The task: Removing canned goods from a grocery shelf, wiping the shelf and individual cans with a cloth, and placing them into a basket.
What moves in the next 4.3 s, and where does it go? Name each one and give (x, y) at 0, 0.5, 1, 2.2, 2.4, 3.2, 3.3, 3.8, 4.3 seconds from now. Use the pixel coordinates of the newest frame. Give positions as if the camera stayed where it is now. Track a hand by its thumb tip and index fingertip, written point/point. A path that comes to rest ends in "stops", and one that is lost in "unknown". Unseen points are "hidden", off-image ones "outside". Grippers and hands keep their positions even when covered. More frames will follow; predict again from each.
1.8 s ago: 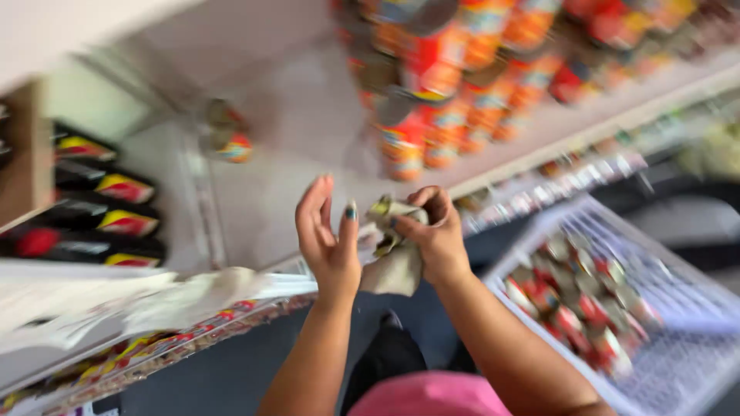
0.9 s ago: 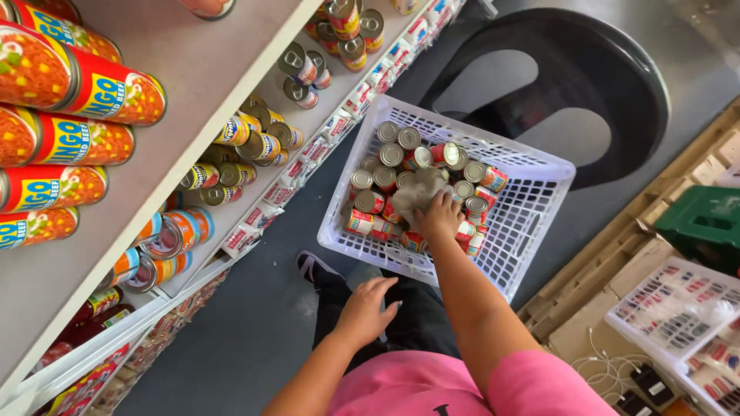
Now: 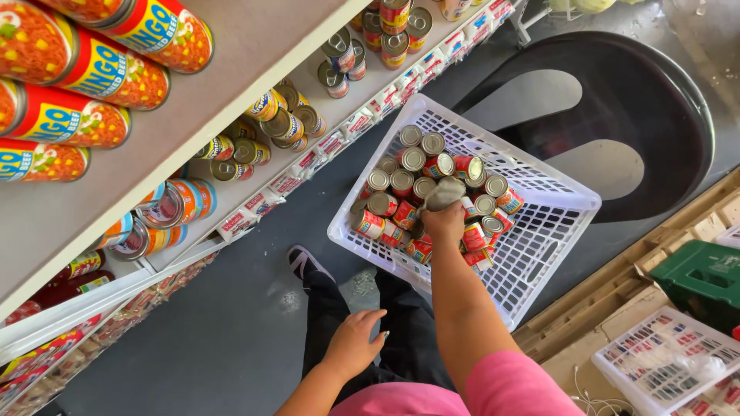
pale yellowish cleaning cloth: (444, 194) (391, 309) outside outside outside outside outside outside outside
small red Bingo can: hidden (366, 320) (299, 371) outside outside outside outside outside hidden
left hand: (382, 335)/(384, 312) (383, 338)/(361, 281) (325, 385)/(311, 353) outside outside (252, 406)/(241, 400) outside/(260, 397) outside/(292, 404) (346, 398)/(325, 358)
right hand: (424, 208)/(452, 205) (390, 349)/(380, 293) outside outside outside outside outside (369, 410)/outside outside/(279, 361)

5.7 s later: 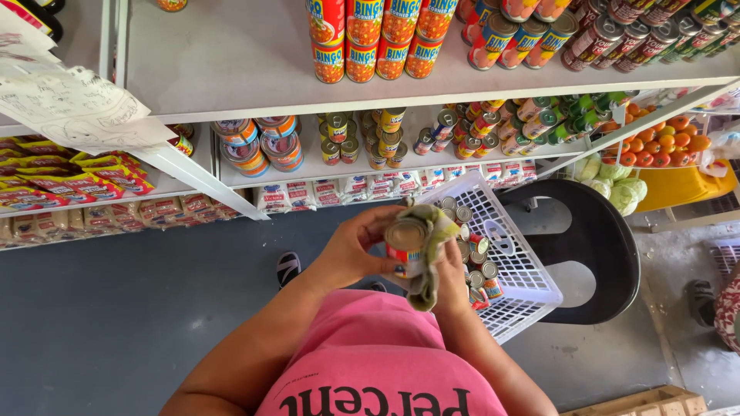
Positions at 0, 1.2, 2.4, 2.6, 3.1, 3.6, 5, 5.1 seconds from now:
pale yellowish cleaning cloth: (429, 252) (416, 216) (413, 207) (421, 208) (424, 202) (430, 198) (423, 224) (432, 221)
small red Bingo can: (405, 244) (394, 211) (391, 206) (397, 210) (397, 207) (394, 205) (387, 224) (390, 236)
left hand: (406, 276)/(404, 207) (405, 244)/(392, 186) (403, 234)/(396, 183) (410, 241)/(398, 181) (413, 235)/(396, 176) (410, 237)/(400, 177) (398, 250)/(409, 212) (401, 252)/(412, 211)
right hand: (436, 243)/(434, 224) (417, 209)/(417, 196) (419, 200)/(418, 198) (431, 196)/(421, 189) (430, 195)/(423, 181) (430, 192)/(428, 173) (430, 248)/(422, 218) (438, 244)/(425, 215)

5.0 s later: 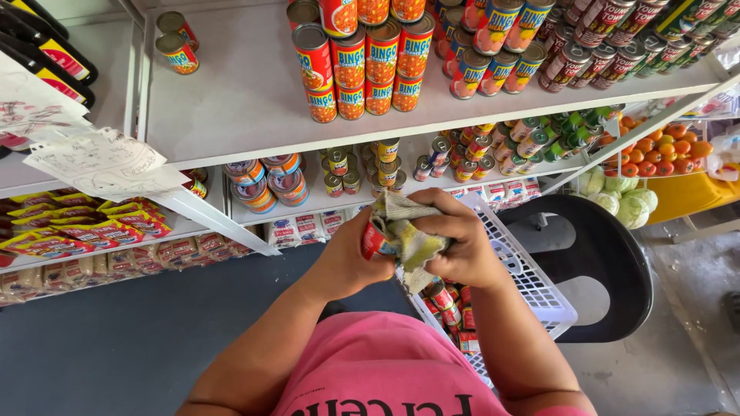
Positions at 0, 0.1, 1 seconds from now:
pale yellowish cleaning cloth: (409, 237) (417, 233) (384, 215)
small red Bingo can: (377, 240) (380, 251) (359, 211)
left hand: (389, 264)/(397, 228) (391, 265)/(399, 226) (341, 182)/(380, 197)
right hand: (416, 259)/(408, 232) (423, 254)/(412, 229) (397, 228)/(384, 213)

